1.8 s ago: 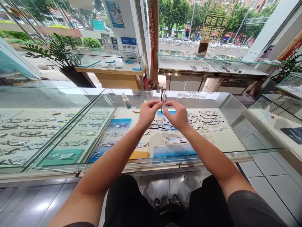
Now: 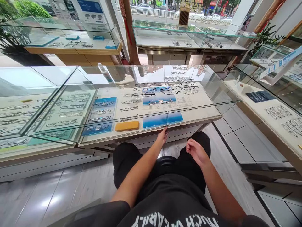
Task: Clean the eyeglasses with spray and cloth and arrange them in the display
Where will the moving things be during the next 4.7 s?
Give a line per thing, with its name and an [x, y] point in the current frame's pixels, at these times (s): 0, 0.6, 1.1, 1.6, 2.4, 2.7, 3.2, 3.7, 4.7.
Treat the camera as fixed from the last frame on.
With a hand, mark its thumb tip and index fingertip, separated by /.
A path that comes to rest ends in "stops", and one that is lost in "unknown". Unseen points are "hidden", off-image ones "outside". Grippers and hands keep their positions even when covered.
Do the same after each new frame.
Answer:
thin metal eyeglasses with tag: [159, 102] [159, 102] [159, 102] [154, 102] [157, 126] [159, 118] stops
black round eyeglasses: [145, 94] [145, 94] [145, 94] [145, 94] [145, 94] [145, 94] [145, 94] [145, 94] [133, 96]
dark slim eyeglasses: [147, 90] [147, 90] [147, 90] [147, 90] [147, 90] [147, 90] [147, 90] [147, 90] [133, 92]
white drawer with glass front: [124, 139] [124, 140] [124, 147] [122, 153] stops
white drawer with blue poster: [196, 124] [197, 124] [199, 130] stops
left hand: [166, 127]/[167, 127] [166, 128]/[166, 129] [177, 147]/[173, 146] [145, 136]/[151, 132] [142, 145]/[144, 140] [140, 150]/[143, 142] [139, 151]/[142, 144] [139, 150]/[142, 144] [137, 153]/[142, 146]
right hand: [188, 141]/[191, 145] [191, 133]/[193, 136] [165, 105]/[164, 103] [162, 100]/[163, 102] [162, 124]/[162, 125] [161, 117]/[162, 118] [161, 120]/[161, 119] [146, 125]/[151, 126] [142, 98]/[143, 99]

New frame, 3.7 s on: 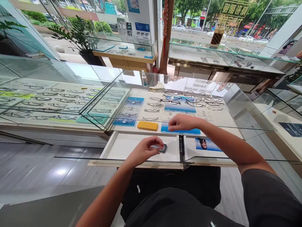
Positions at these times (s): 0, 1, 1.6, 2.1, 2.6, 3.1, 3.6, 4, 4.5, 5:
black round eyeglasses: [171, 102] [162, 101] [170, 133] [168, 114] [167, 111] [167, 117] stops
dark slim eyeglasses: [172, 98] [163, 98] [170, 131] [168, 111] [168, 109] [168, 114] [169, 107] [169, 108] [169, 108] [172, 107]
left hand: [158, 153]/[162, 147] [156, 155]/[162, 149] [158, 154]/[161, 151] [157, 153]/[161, 150] [158, 150]/[160, 147] [158, 150]/[161, 147] [156, 152]/[161, 148] [156, 150]/[160, 147] [157, 148]/[159, 146] [155, 147]/[158, 144]
right hand: [168, 130]/[172, 133] [169, 105]/[169, 106] [173, 135]/[174, 135] [174, 115]/[172, 116] [172, 113]/[171, 114] [170, 118]/[171, 119] [173, 112]/[171, 110] [171, 111]/[171, 109] [171, 111]/[171, 109] [163, 133]/[165, 134]

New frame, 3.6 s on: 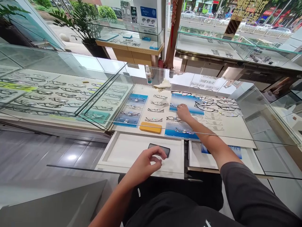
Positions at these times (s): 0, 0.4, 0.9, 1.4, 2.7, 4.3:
thin dark-rimmed eyeglasses: [181, 93] [181, 93] [181, 93] [181, 93] [176, 92] [165, 123]
left hand: [160, 165]/[165, 160] [160, 163]/[164, 159] [160, 161]/[163, 157] [159, 159]/[163, 155] [153, 159]/[147, 155] [158, 157]/[151, 156]
right hand: [179, 112]/[177, 109] [177, 111]/[176, 109] [176, 111]/[176, 108] [167, 137]/[169, 138] [179, 87]/[183, 91] [170, 124]/[169, 125]

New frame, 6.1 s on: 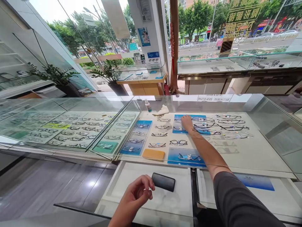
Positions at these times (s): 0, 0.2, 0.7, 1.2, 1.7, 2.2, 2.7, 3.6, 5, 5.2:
dark eyeglasses with tag: [207, 132] [207, 132] [207, 132] [207, 132] [207, 132] [206, 130] [205, 128] [192, 186] [199, 142] [199, 140]
dark slim eyeglasses: [204, 126] [204, 126] [204, 126] [204, 126] [204, 126] [205, 125] [205, 124] [192, 180] [199, 138] [199, 137]
left hand: [151, 187]/[146, 192] [153, 188]/[148, 192] [154, 188]/[148, 192] [155, 189]/[148, 189] [154, 192]/[149, 191] [156, 196]/[151, 194] [158, 202]/[152, 197] [155, 184]/[157, 182] [154, 136]/[152, 129] [154, 136]/[152, 129]

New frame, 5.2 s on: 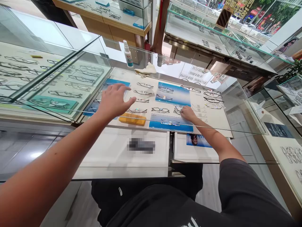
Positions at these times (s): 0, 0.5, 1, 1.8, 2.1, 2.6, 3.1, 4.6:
dark slim eyeglasses: [179, 108] [179, 109] [180, 106] [178, 101] stops
thin wire eyeglasses: [190, 89] [190, 89] [190, 89] [190, 89] [190, 89] [190, 89] [193, 90] [183, 103]
left hand: [135, 97]/[131, 90] [135, 97]/[131, 90] [135, 97]/[131, 90] [134, 97]/[130, 91] [134, 97]/[130, 90] [134, 97]/[130, 90] [135, 96]/[131, 90] [125, 94]/[127, 97]
right hand: [182, 113]/[181, 113] [182, 114]/[181, 114] [184, 109]/[182, 108] [182, 109]/[181, 102] [182, 109]/[181, 102] [164, 133]/[166, 134] [193, 92]/[191, 92] [175, 107]/[181, 98]

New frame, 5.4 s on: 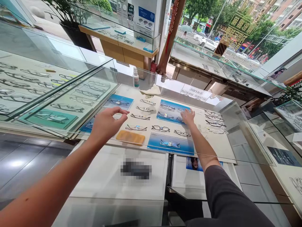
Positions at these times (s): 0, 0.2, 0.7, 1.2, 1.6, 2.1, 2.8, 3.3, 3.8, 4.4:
light metal eyeglasses: [217, 131] [217, 131] [217, 131] [217, 131] [217, 131] [215, 126] [211, 173] [207, 155] [202, 137] [199, 130]
dark narrow eyeglasses: [216, 124] [216, 124] [216, 124] [216, 124] [216, 124] [214, 120] [211, 168] [207, 152] [203, 135] [199, 128]
left hand: [125, 116]/[126, 117] [124, 116]/[126, 117] [125, 115]/[127, 115] [126, 114]/[127, 114] [126, 113]/[127, 112] [126, 113]/[128, 111] [131, 115]/[129, 112] [131, 115]/[127, 110] [130, 115]/[125, 109] [129, 116]/[123, 111]
right hand: [181, 113]/[183, 111] [181, 113]/[182, 113] [178, 118]/[176, 118] [173, 166]/[172, 168] [219, 129]/[219, 126] [216, 127]/[216, 122] [218, 170]/[211, 162] [210, 158]/[206, 153] [206, 139]/[202, 134] [202, 133]/[199, 129]

